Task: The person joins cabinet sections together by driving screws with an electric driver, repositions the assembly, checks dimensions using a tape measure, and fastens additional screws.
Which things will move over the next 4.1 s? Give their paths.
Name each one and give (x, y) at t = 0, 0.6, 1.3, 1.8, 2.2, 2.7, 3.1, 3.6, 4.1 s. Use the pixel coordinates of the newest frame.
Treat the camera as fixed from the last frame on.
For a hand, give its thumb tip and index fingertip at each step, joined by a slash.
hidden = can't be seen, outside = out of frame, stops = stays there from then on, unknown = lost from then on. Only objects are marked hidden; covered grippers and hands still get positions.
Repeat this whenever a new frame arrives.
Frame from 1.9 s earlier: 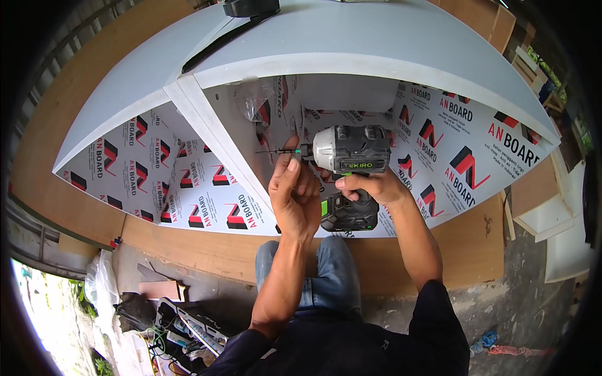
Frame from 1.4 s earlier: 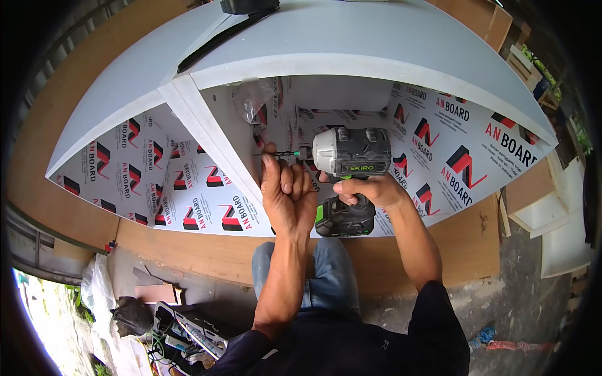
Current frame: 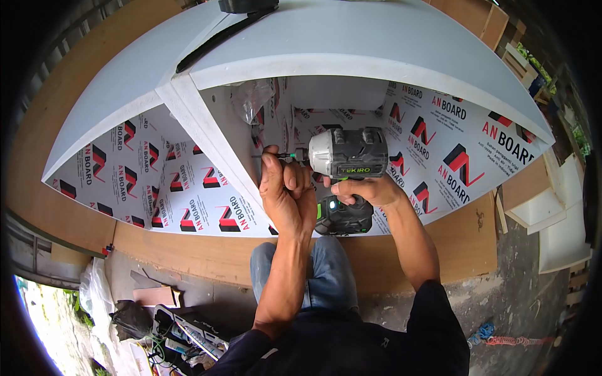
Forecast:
grey and green cordless impact driver: (348, 155) (347, 157) (340, 153) (335, 152) (330, 152) (328, 153) (327, 153) (372, 208) (363, 269)
left hand: (264, 159)/(276, 147) (273, 183)/(232, 154) (262, 181)/(249, 165) (262, 182)/(251, 168) (263, 181)/(252, 168) (264, 181)/(253, 167) (263, 180)/(250, 163) (259, 149)/(238, 145) (251, 241)/(258, 235)
right hand: (336, 190)/(327, 176) (333, 194)/(324, 178) (329, 193)/(323, 184) (325, 190)/(317, 180) (320, 190)/(309, 177) (317, 191)/(307, 178) (316, 188)/(306, 174) (353, 229)/(346, 213) (345, 280)/(338, 272)

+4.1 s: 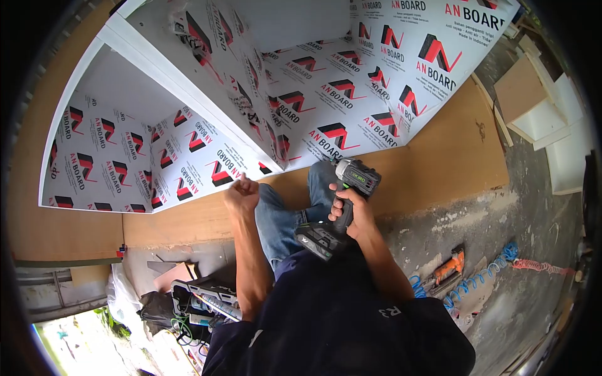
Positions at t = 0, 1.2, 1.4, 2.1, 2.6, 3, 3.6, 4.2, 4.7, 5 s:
grey and green cordless impact driver: (357, 177) (305, 206) (306, 210) (306, 197) (305, 193) (310, 183) (300, 170) (281, 167) stops
small black screw: hidden (257, 179) (255, 182) (255, 164) (251, 147) (235, 135) (225, 121) (212, 108) (214, 108) (218, 110)
left hand: (238, 180)/(244, 172) (249, 179)/(259, 179) (242, 180)/(254, 183) (243, 160)/(257, 161) (246, 150)/(260, 152) (235, 137)/(256, 141) (225, 127)/(244, 123) (212, 115)/(233, 109) stops
right hand: (340, 192)/(332, 187) (295, 223)/(297, 217) (300, 223)/(302, 219) (300, 213)/(297, 204) (295, 208)/(294, 195) (289, 201)/(289, 182) (282, 187)/(281, 176) (264, 183)/(265, 170) stops

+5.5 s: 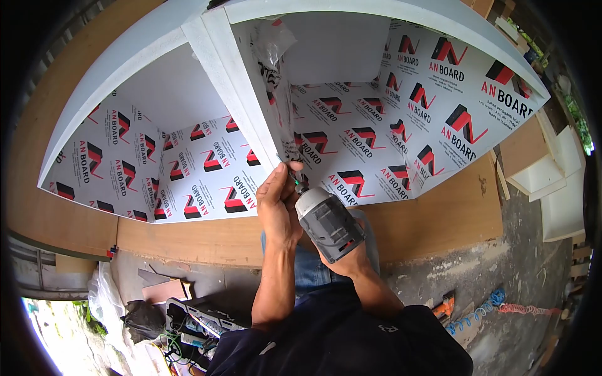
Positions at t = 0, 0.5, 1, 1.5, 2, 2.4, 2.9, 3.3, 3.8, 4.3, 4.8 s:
small black screw: (284, 161) (288, 174) (290, 175) (288, 175) (284, 172) stops
left hand: (278, 166)/(298, 166) (283, 178)/(301, 179) (284, 177)/(301, 180) (283, 178)/(298, 182) (279, 175)/(293, 177) (279, 175)/(292, 178) (277, 173)/(293, 176) (280, 174)/(295, 175) (289, 165)/(268, 146) (286, 166)/(279, 160) (287, 168)/(277, 155)

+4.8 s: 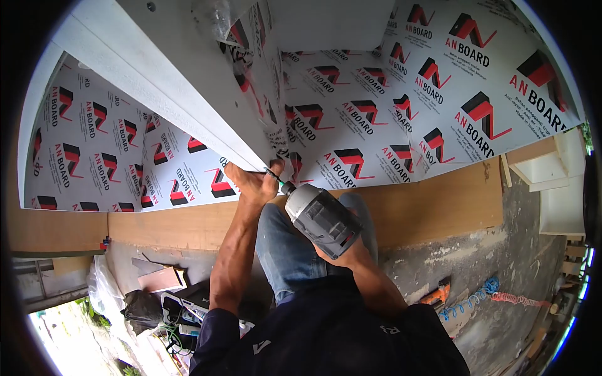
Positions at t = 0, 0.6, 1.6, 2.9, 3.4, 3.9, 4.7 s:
grey and green cordless impact driver: (323, 220) (318, 218) (316, 211) (372, 266) (362, 236) (314, 229) (317, 227)
left hand: (275, 162)/(262, 147) (275, 164)/(263, 149) (274, 162)/(259, 145) (239, 180)/(236, 175) (273, 210)/(272, 203) (272, 200)/(278, 200) (278, 199)/(284, 202)
right hand: (307, 242)/(301, 218) (300, 230)/(305, 214) (299, 222)/(301, 206) (352, 278)/(357, 264) (338, 250)/(340, 241) (305, 242)/(307, 234) (308, 240)/(310, 234)

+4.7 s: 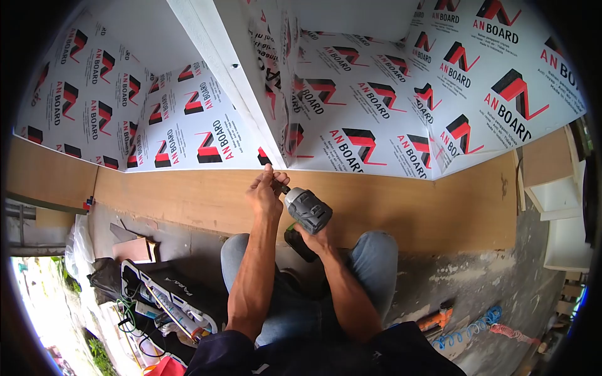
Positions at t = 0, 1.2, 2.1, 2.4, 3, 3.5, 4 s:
small black screw: (273, 178) (287, 166) (285, 162) stops
left hand: (266, 166)/(273, 171) (281, 161)/(289, 157) stops
right hand: (295, 225)/(299, 218) (298, 214)/(301, 215) (295, 216)/(298, 212) (293, 218)/(296, 210) (293, 217)/(296, 210) stops

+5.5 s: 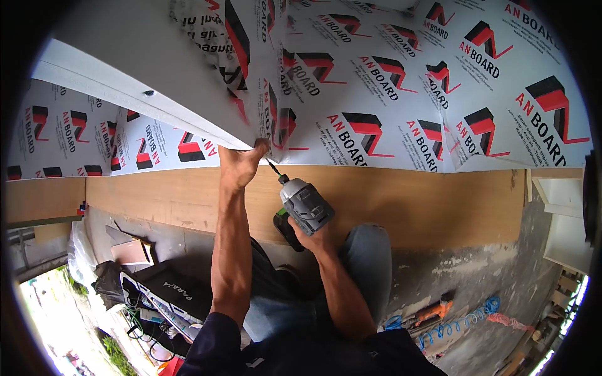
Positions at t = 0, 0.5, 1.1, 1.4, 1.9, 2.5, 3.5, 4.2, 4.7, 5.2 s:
grey and green cordless impact driver: (306, 205) (302, 201) (300, 198) (299, 198) (300, 198) (321, 210) (439, 117) stops
left hand: (265, 144)/(257, 124) (265, 144)/(255, 125) (264, 145)/(258, 128) (266, 144)/(256, 124) (265, 143)/(257, 123) (266, 159)/(258, 147) (266, 147)/(263, 141) (267, 153)/(263, 143) (270, 148)/(259, 136) unknown
right hand: (289, 215)/(292, 211) (285, 214)/(284, 202) (281, 209)/(283, 200) (282, 208)/(284, 202) (284, 205)/(285, 199) (298, 214)/(302, 209) (403, 115)/(411, 110) unknown

